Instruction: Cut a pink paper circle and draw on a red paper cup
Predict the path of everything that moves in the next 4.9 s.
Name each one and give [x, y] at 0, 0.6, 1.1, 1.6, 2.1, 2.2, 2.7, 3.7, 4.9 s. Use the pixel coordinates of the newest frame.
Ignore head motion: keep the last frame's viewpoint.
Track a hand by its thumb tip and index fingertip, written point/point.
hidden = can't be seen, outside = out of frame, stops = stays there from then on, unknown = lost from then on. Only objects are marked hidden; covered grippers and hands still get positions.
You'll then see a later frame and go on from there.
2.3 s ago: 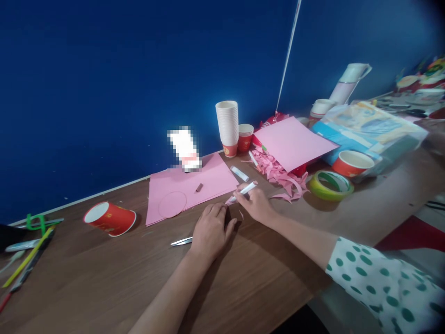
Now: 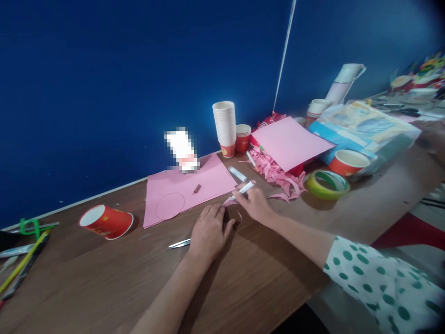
white marker pen: [242, 191] [243, 190] [243, 190] [243, 190] [242, 190] [244, 189] [241, 191] [240, 193] [248, 173]
right hand: [236, 192]/[235, 195] [236, 192]/[236, 196] [237, 192]/[235, 195] [236, 191]/[235, 195] [236, 192]/[235, 195] [237, 189]/[236, 194] [233, 193]/[232, 195] [232, 195]/[231, 197] [243, 186]/[244, 166]

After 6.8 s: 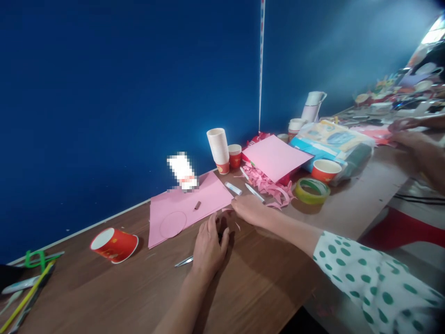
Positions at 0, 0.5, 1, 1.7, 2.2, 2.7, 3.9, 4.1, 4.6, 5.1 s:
black-handled scissors: [187, 261] [187, 261] [187, 261] [187, 261] [187, 261] [187, 261] [255, 223] [269, 221] stops
small pink paper piece: [228, 208] [236, 165] hidden hidden hidden hidden hidden hidden hidden hidden
small brown clip: [197, 205] [197, 205] [197, 205] [197, 205] [197, 205] [197, 205] hidden hidden [218, 211] [218, 213]
left hand: [226, 230]/[218, 214] [226, 231]/[220, 215] [226, 231]/[220, 215] [225, 230]/[219, 214] [218, 228]/[214, 214] [184, 216]/[187, 212] [208, 199]/[211, 198] [212, 197]/[213, 196] [219, 212]/[216, 207] [216, 217]/[216, 214]
right hand: [238, 209]/[236, 209] [240, 173]/[240, 176] [234, 171]/[238, 168] [237, 170]/[236, 171] [233, 190]/[234, 185] [234, 213]/[232, 208] [255, 229]/[255, 221] [230, 234]/[227, 221] [222, 216]/[222, 211] [222, 217]/[219, 215]

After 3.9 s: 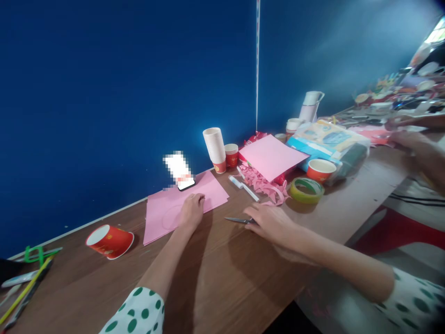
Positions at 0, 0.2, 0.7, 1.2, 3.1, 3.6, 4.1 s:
left hand: [203, 198]/[207, 197] [207, 196]/[208, 195] [212, 210]/[210, 205] [210, 215]/[210, 212] [220, 221]/[223, 220] stops
right hand: [248, 227]/[248, 219] [222, 232]/[220, 219] [216, 214]/[216, 210] [216, 215]/[212, 213] unknown

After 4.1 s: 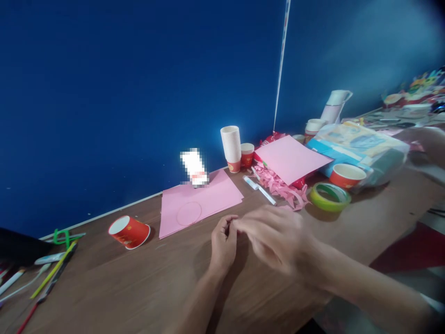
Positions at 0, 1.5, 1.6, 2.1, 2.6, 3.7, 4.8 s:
red paper cup with yellow print: [130, 232] [140, 227] [163, 228] [209, 233] [204, 233] [197, 221] [190, 218]
white marker pen: [266, 195] [266, 195] [266, 195] [268, 194] [270, 186] [224, 204] [215, 214]
left hand: [235, 221]/[238, 219] [154, 226]/[131, 225] [174, 229]/[153, 222] [215, 237]/[198, 220] [210, 237]/[194, 221] [198, 224]/[192, 209] [179, 217]/[190, 211]
right hand: [257, 240]/[241, 232] [262, 217]/[263, 216] [265, 209]/[266, 209] [273, 201]/[272, 198] [273, 194]/[270, 196] [220, 215]/[218, 216] [220, 218]/[218, 228]

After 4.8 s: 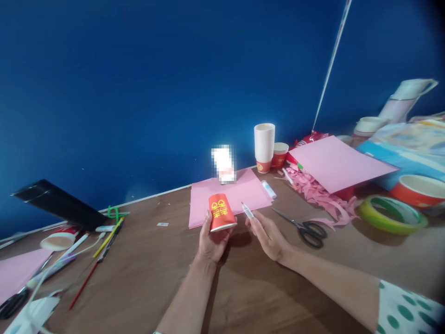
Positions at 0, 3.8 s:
white marker pen: [248, 212] [271, 228]
right hand: [253, 218]/[249, 227] [258, 224]/[251, 218]

